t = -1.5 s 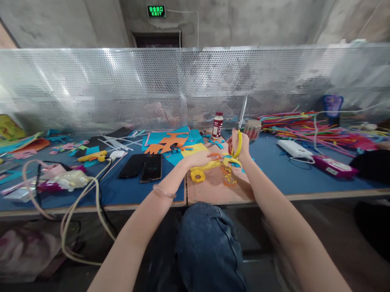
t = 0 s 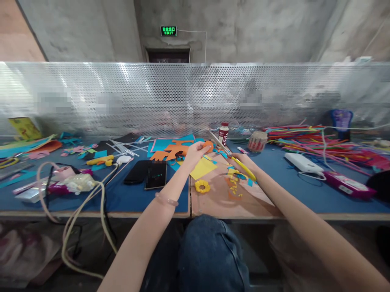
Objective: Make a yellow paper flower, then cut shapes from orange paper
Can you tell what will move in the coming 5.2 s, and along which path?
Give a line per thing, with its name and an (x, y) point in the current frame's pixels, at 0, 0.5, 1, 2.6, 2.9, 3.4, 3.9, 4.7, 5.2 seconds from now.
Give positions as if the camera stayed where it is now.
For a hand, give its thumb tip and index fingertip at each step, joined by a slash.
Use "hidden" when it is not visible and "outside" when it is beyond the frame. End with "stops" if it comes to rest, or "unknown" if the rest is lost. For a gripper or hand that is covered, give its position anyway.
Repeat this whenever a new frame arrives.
yellow-handled scissors: (232, 157) (231, 163) (231, 163) hidden (230, 163) (230, 164) (229, 164) (232, 165) (232, 165)

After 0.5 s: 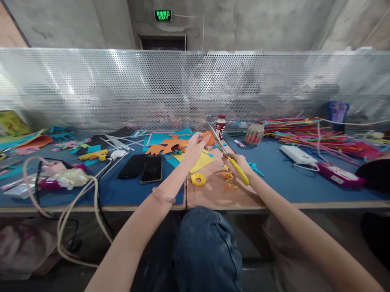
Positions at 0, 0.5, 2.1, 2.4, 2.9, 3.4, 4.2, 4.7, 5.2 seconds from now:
left hand: (210, 135)/(208, 139) (211, 135)/(209, 139) (209, 134)/(206, 138) (210, 134)/(207, 138) (212, 134)/(209, 139) (213, 135)/(210, 140) (208, 132)/(204, 140) (206, 132)/(200, 137) (205, 133)/(200, 139)

